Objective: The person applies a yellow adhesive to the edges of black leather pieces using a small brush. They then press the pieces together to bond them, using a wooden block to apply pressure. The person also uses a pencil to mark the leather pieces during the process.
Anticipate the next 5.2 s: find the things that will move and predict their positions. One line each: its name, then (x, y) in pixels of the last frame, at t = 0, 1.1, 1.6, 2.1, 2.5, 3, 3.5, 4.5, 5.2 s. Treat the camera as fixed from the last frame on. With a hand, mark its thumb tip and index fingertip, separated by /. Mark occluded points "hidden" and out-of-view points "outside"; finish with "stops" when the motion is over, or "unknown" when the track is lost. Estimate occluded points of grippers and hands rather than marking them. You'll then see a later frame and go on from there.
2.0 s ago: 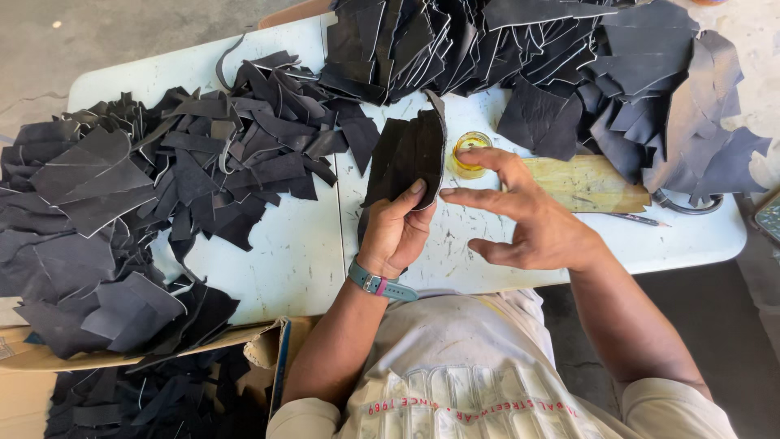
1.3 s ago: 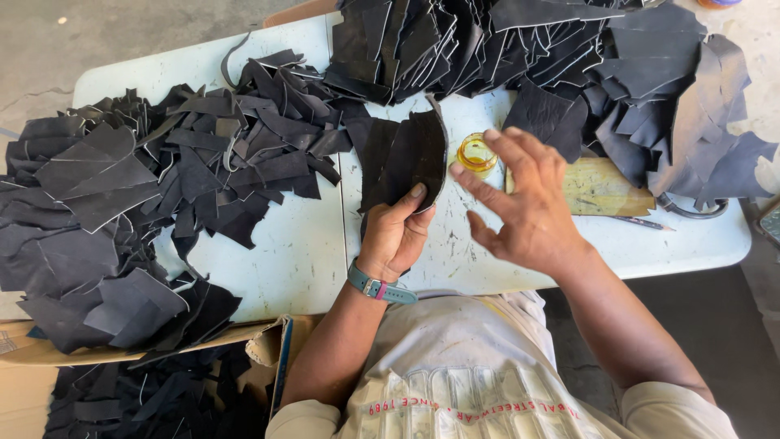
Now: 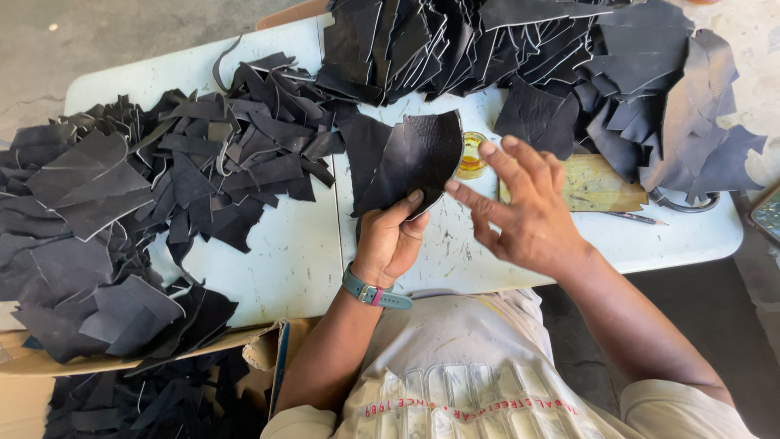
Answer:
wide black leather patchwork piece: (406, 161) (402, 167) (398, 165) (404, 171) (411, 176) (413, 173) (383, 171) (381, 172) (395, 173)
left hand: (413, 196)/(417, 189) (412, 199)/(415, 193) (409, 194)/(411, 190) (409, 206)/(411, 197) (411, 211)/(410, 197) (409, 208)/(412, 202) (390, 204)/(386, 190) (393, 205)/(390, 192) (401, 209)/(400, 201)
right hand: (479, 213)/(449, 188) (470, 212)/(453, 176) (463, 221)/(440, 198) (485, 193)/(458, 170) (495, 181)/(477, 149) (481, 201)/(457, 183) (484, 189)/(467, 165) (492, 192)/(473, 160) (489, 198)/(458, 166)

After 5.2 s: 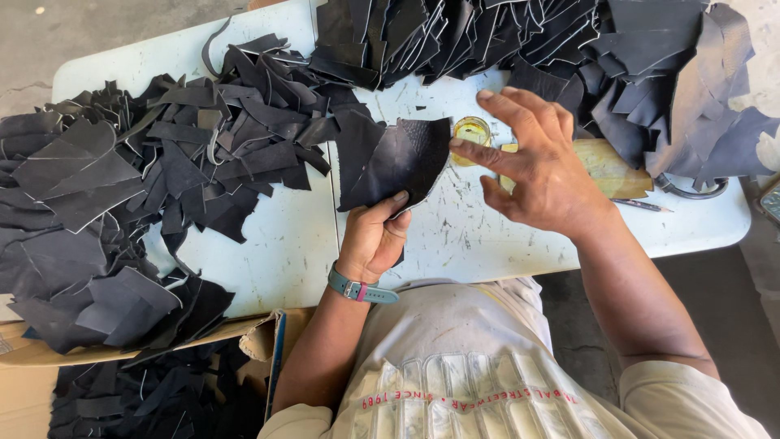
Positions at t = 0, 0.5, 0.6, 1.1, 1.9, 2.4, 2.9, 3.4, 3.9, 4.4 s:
wide black leather patchwork piece: (390, 160) (391, 159) (387, 160) (382, 158) (390, 157) (459, 235) (456, 223) stops
small glass jar of yellow glue: (470, 139) (470, 139) (470, 139) (470, 139) (470, 139) (470, 139) (467, 143) (456, 132) (432, 131) (437, 132)
glue-stained round jar lid: hidden hidden hidden hidden hidden (387, 155) (392, 157) (439, 121) stops
left hand: (399, 195)/(398, 188) (398, 193)/(400, 183) (399, 193)/(399, 185) (401, 187)/(403, 176) (403, 185)/(401, 172) (439, 203)/(441, 203) (400, 183)/(396, 137) (449, 140)/(439, 101) (476, 186)/(484, 145) (481, 404)/(520, 395)
right hand: (490, 184)/(457, 151) (486, 193)/(448, 162) (488, 183)/(455, 153) (464, 216)/(433, 191) (485, 170)/(456, 146) (555, 159)/(565, 108) (463, 167)/(464, 100) (439, 154)/(452, 122) (439, 158)/(438, 91) (498, 183)/(518, 126)

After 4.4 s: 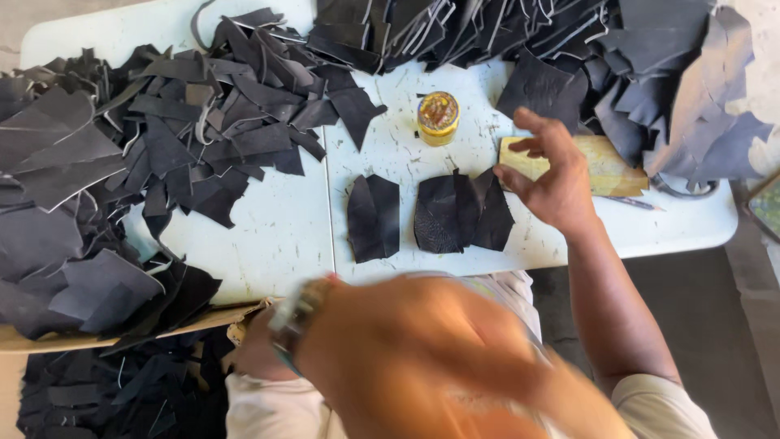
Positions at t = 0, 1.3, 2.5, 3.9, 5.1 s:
small black leather piece: (373, 218) (356, 209) (338, 196) (338, 196) (362, 214)
flat yellowish rectangular board: (591, 166) (533, 114) (440, 210) (440, 209) (420, 214)
left hand: (493, 407)/(536, 400) (381, 233)/(378, 191) (396, 208)/(398, 192) (402, 206)/(398, 188) (349, 195)/(346, 190)
right hand: (498, 174)/(522, 115) (591, 151)/(589, 115) (516, 203)/(531, 146) (490, 210)/(472, 163) (430, 247)/(427, 169)

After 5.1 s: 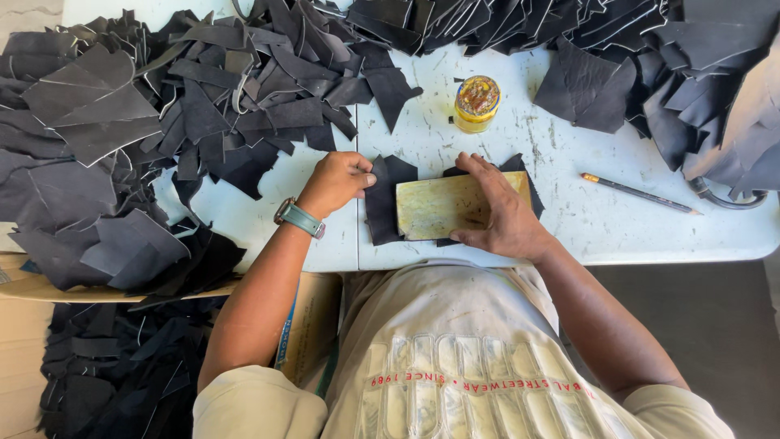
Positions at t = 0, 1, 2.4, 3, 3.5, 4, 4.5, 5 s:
wide black leather patchwork piece: (509, 166) (509, 166) (509, 166) (509, 166) (509, 166) (509, 166) (541, 214) (541, 204)
small black leather piece: (388, 199) (397, 203) (394, 203) (394, 201) (410, 201) (422, 212) (450, 210) (448, 199)
flat yellowish rectangular board: (461, 205) (462, 205) (462, 204) (459, 204) (568, 170) (624, 184) (627, 200) (627, 200)
left hand: (374, 178)/(372, 173) (392, 182)/(397, 171) (394, 178)/(399, 167) (394, 177)/(399, 167) (400, 175)/(396, 161) (425, 189)/(425, 173) (463, 187)/(464, 160) (461, 172)/(459, 142)
right hand: (456, 238)/(461, 158) (450, 235)/(461, 151) (448, 235)/(457, 157) (452, 247)/(441, 168) (547, 221)/(579, 130) (527, 207)/(562, 128) (489, 188)/(480, 121) (486, 177)/(481, 99)

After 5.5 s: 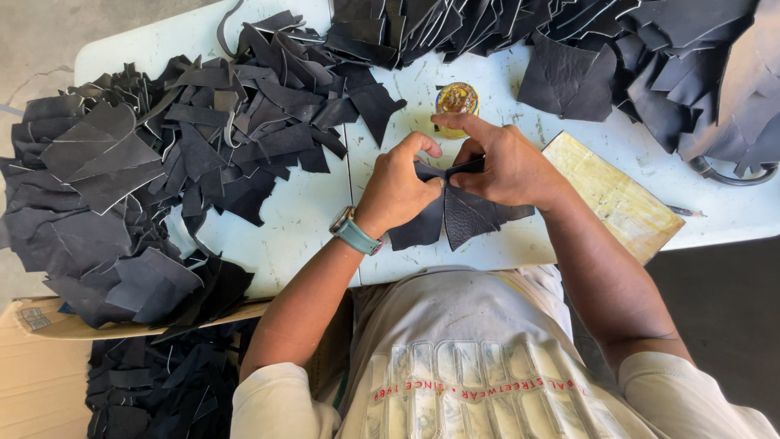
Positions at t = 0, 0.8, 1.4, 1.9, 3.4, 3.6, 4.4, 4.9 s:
wide black leather patchwork piece: (481, 212) (511, 199) (476, 168) stops
small black leather piece: (419, 215) (477, 202) (415, 207) (407, 199) (409, 192) stops
left hand: (436, 185)/(430, 155) (389, 213)/(449, 162) (419, 199)/(401, 146) (408, 187)/(412, 158) (434, 236)/(435, 226) (435, 236)/(436, 228) (431, 238)/(435, 234) (433, 221)/(430, 216)
right hand: (459, 186)/(437, 118) (481, 161)/(451, 86) (464, 224)/(450, 179) (457, 230)/(444, 172) (456, 225)/(434, 188) (456, 226)/(435, 187) (451, 226)/(435, 189) (458, 215)/(454, 162)

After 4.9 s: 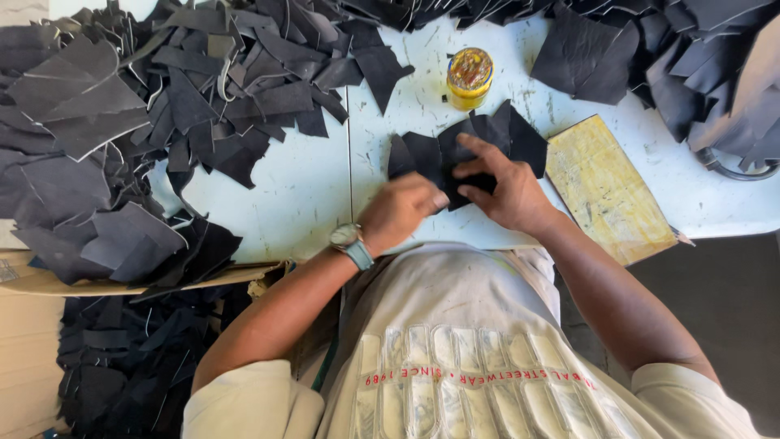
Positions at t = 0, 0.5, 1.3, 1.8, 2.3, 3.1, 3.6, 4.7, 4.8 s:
small black leather piece: (414, 165) (429, 171) (428, 161) (438, 184) (428, 173) (424, 168) (426, 179) stops
left hand: (438, 199)/(435, 194) (434, 165)/(440, 144) (439, 166)/(429, 139) (431, 176)/(436, 131) (438, 189)/(442, 168) (437, 185)/(438, 170) (433, 155)/(439, 139) (426, 165)/(442, 141) (429, 168)/(441, 144)
right hand: (465, 194)/(467, 137) (477, 179)/(494, 117) (465, 190)/(471, 127) (469, 192)/(474, 129) (460, 163)/(449, 115) (465, 170)/(468, 113) (458, 167)/(451, 120) (468, 171)/(451, 130) (466, 169)/(454, 122)

